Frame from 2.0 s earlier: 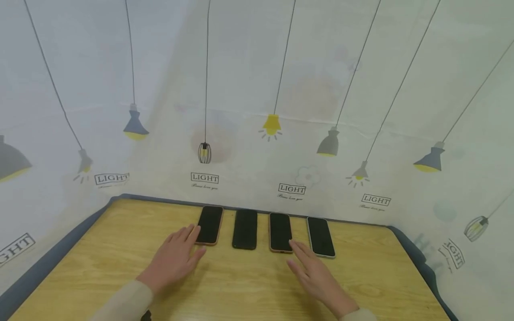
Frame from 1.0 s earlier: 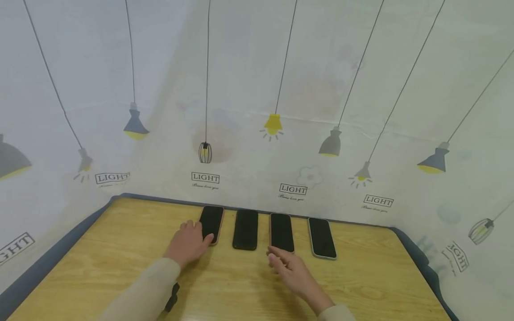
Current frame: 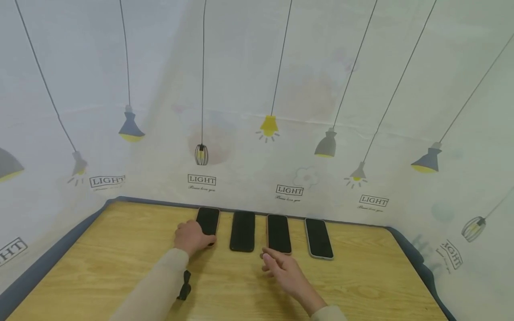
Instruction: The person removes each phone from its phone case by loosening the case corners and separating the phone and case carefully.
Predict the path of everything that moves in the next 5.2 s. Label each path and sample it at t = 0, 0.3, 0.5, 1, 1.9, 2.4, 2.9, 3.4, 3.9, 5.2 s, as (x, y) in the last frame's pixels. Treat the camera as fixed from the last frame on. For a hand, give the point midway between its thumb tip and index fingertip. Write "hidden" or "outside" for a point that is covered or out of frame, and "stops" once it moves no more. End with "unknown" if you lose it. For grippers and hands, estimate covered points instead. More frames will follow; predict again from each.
black-screen smartphone: (207, 224) (207, 225) (206, 227) (212, 231) (233, 242) (234, 247) (225, 255) (229, 250) (228, 251) (231, 261)
pink phone case: (207, 226) (207, 227) (206, 228) (212, 232) (233, 243) (234, 248) (225, 256) (229, 251) (228, 252) (231, 262)
left hand: (207, 233) (205, 229) (202, 229) (206, 233) (225, 248) (226, 249) (218, 231) (221, 226) (222, 226) (233, 231)
right hand: (263, 247) (262, 246) (263, 245) (261, 246) (242, 256) (238, 263) (237, 271) (243, 269) (241, 273) (238, 288)

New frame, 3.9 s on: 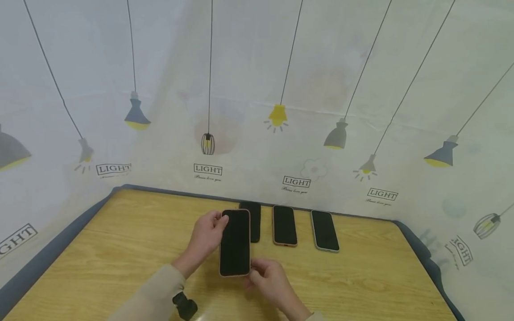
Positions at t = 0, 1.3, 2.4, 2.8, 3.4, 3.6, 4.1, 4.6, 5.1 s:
black-screen smartphone: (235, 243) (238, 253) (236, 256) (235, 257) (232, 260) (231, 261) (233, 255) (232, 243) (233, 244)
pink phone case: (235, 243) (238, 254) (236, 256) (235, 257) (232, 260) (231, 261) (233, 255) (232, 243) (233, 244)
left hand: (229, 218) (240, 223) (239, 227) (240, 229) (238, 230) (238, 230) (236, 223) (229, 216) (230, 217)
right hand: (247, 264) (244, 279) (256, 233) (255, 236) (254, 240) (254, 240) (253, 239) (248, 262) (242, 268)

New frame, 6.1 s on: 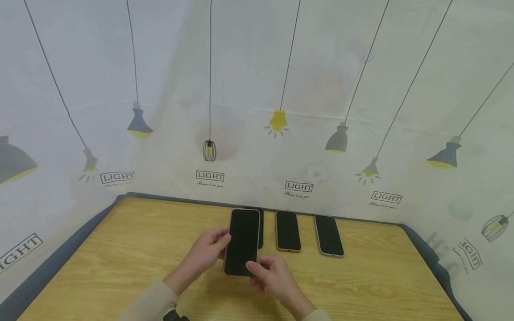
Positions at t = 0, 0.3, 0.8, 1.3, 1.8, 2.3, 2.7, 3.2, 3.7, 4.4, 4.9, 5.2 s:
black-screen smartphone: (243, 243) (241, 243) (247, 241) (253, 243) (254, 252) (248, 264) (241, 277) (237, 279) stops
pink phone case: (241, 243) (238, 243) (224, 239) (221, 232) (218, 226) (218, 223) (218, 223) (218, 226) (217, 226) (216, 226) (219, 227) (221, 225)
left hand: (235, 231) (231, 234) (221, 228) (214, 222) (212, 216) stops
right hand: (251, 265) (250, 264) (255, 262) (259, 264) (260, 271) (254, 284) (248, 292) (246, 294) (249, 298) (268, 284) stops

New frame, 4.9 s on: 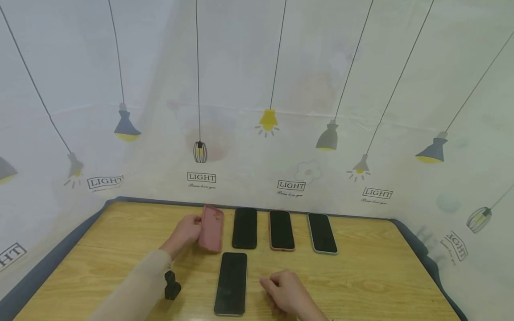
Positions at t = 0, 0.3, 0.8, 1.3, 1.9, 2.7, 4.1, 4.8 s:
black-screen smartphone: (245, 227) (245, 227) (245, 227) (245, 227) (245, 227) (245, 227) (251, 230) (260, 256)
black phone case: (245, 228) (245, 228) (245, 228) (245, 228) (245, 228) (245, 228) (253, 231) (261, 258)
right hand: (265, 283) (266, 283) (268, 283) (271, 274) (273, 262) (277, 259) (281, 249) (275, 235)

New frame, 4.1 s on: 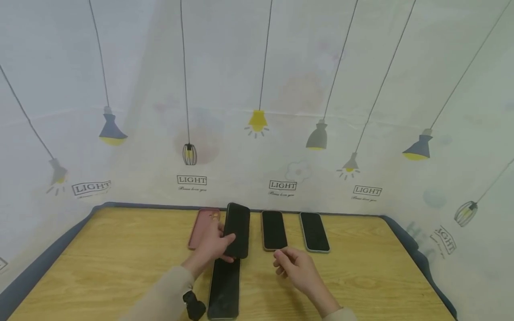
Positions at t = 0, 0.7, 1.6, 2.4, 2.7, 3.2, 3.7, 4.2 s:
black-screen smartphone: (236, 230) (246, 254) (254, 259) (254, 260) (255, 256) (246, 246) (242, 240) (242, 238)
black phone case: (236, 231) (246, 255) (254, 260) (254, 261) (255, 257) (246, 247) (241, 241) (242, 239)
left hand: (233, 229) (241, 255) (249, 260) (249, 258) (249, 256) (241, 245) (238, 240) (237, 238)
right hand: (274, 250) (267, 236) (270, 230) (268, 233) (265, 231) (260, 239) (253, 255) (255, 252)

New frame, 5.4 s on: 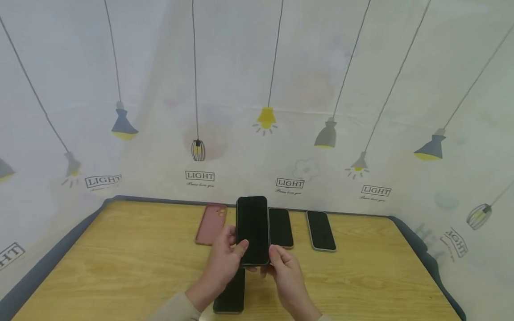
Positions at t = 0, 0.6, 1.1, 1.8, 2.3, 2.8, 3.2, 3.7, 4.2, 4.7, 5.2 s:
black-screen smartphone: (253, 231) (253, 232) (249, 234) (255, 238) (255, 236) (260, 237) (268, 238) (274, 245) (275, 254) (274, 266) (272, 276)
black phone case: (252, 232) (252, 233) (248, 234) (251, 238) (246, 236) (242, 235) (245, 232) (242, 225) (240, 218) stops
left hand: (248, 231) (247, 234) (244, 234) (248, 237) (248, 236) (243, 235) (240, 231) (236, 224) (234, 217) stops
right hand: (264, 242) (262, 243) (263, 259) (260, 264) (261, 261) (265, 257) (273, 257) (281, 262) (283, 271) (281, 281) (279, 290)

